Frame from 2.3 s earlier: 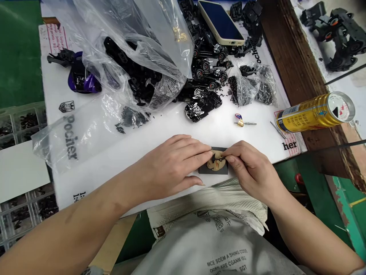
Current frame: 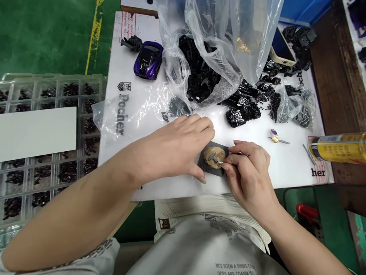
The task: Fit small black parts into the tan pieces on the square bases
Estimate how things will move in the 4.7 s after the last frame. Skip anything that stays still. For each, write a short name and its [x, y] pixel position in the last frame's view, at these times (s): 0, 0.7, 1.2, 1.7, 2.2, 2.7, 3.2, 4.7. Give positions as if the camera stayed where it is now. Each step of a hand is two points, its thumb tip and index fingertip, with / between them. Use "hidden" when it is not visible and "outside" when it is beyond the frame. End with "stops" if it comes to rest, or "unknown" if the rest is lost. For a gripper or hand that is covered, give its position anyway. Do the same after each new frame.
left hand: [203, 179]/[205, 146] [205, 173]/[207, 147] [208, 174]/[206, 146] [212, 156]/[205, 147] [218, 152]/[207, 145] [218, 153]/[205, 146] [217, 154]/[206, 145] [213, 177]/[215, 142]
right hand: [225, 163]/[225, 162] [233, 168]/[231, 163] [223, 169]/[218, 171] [225, 169]/[220, 168] [223, 171]/[221, 167] [223, 173]/[226, 167] [224, 169]/[223, 170] [240, 174]/[243, 166]

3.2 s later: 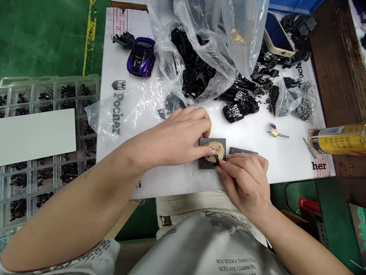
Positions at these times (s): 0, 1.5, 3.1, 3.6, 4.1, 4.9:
square base with tan piece: [213, 153] [214, 155] [219, 162] stops
small black T-shaped part: [217, 160] [215, 157] hidden hidden [239, 143] [236, 141]
left hand: [214, 150]/[203, 142] [211, 173]/[212, 138] [240, 163]/[247, 141] [86, 142]/[80, 140] [102, 150]/[96, 148] [86, 147]/[80, 150]
right hand: [222, 165]/[220, 166] [237, 170]/[241, 161] unknown

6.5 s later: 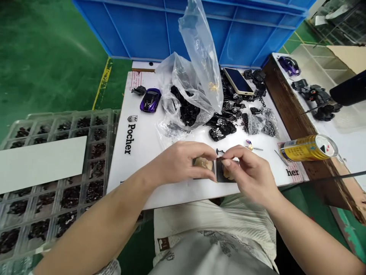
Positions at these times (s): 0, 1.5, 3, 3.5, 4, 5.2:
small black T-shaped part: [220, 151] [220, 151] [220, 151] [220, 151] [220, 160] [203, 148]
tiny dark purple part: [221, 159] [207, 164] [208, 161] stops
left hand: [219, 181]/[216, 162] [197, 181]/[199, 160] [199, 180]/[199, 157] [201, 177]/[201, 156] [211, 181]/[209, 155] [215, 155]/[219, 146]
right hand: [224, 161]/[221, 161] [217, 173]/[206, 163] [249, 157]/[246, 147] [231, 154]/[228, 154] [224, 159]/[224, 162] [237, 163]/[238, 156]

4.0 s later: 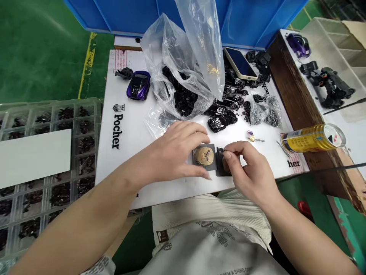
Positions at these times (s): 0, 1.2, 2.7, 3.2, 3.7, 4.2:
small black T-shaped part: [221, 153] [201, 141] [204, 139] [206, 155] stops
left hand: [212, 177]/[208, 148] [216, 148]/[220, 137] [209, 148]/[221, 127] [210, 160]/[213, 157] [205, 160]/[210, 156] [202, 159]/[207, 156]
right hand: [225, 152]/[225, 155] [239, 156]/[240, 149] [234, 158]/[235, 151] stops

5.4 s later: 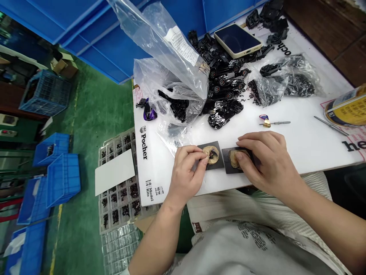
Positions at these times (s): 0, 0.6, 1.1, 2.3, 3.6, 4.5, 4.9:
small black T-shaped part: [211, 155] [211, 155] [211, 155] [211, 154] [210, 153] [206, 153] [218, 183]
left hand: [204, 158]/[207, 157] [205, 158]/[208, 157] [204, 158]/[207, 157] [203, 158]/[207, 157] [203, 158]/[205, 157] [199, 160]/[202, 159] [217, 192]/[217, 194]
right hand: [238, 151]/[236, 146] [239, 152]/[236, 147] [237, 152]/[235, 147] [239, 150]/[237, 148] [241, 149]/[238, 147] [244, 150]/[241, 147] [229, 200]/[222, 195]

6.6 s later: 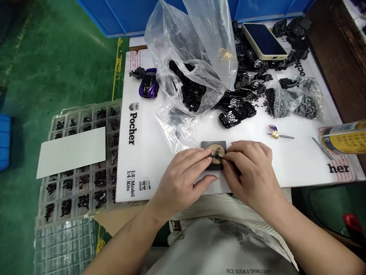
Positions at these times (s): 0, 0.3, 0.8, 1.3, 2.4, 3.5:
square base with tan piece: hidden hidden hidden hidden [248, 170] [280, 156]
left hand: [216, 175]/[215, 160] [215, 175]/[215, 159] [215, 176]/[214, 159] [212, 173]/[216, 156] [215, 173]/[217, 157] [213, 172]/[232, 160]
right hand: [227, 159]/[223, 160] [226, 160]/[225, 161] [225, 162]/[225, 169] [222, 164]/[224, 170] [233, 182]/[239, 159] [213, 180]/[229, 157]

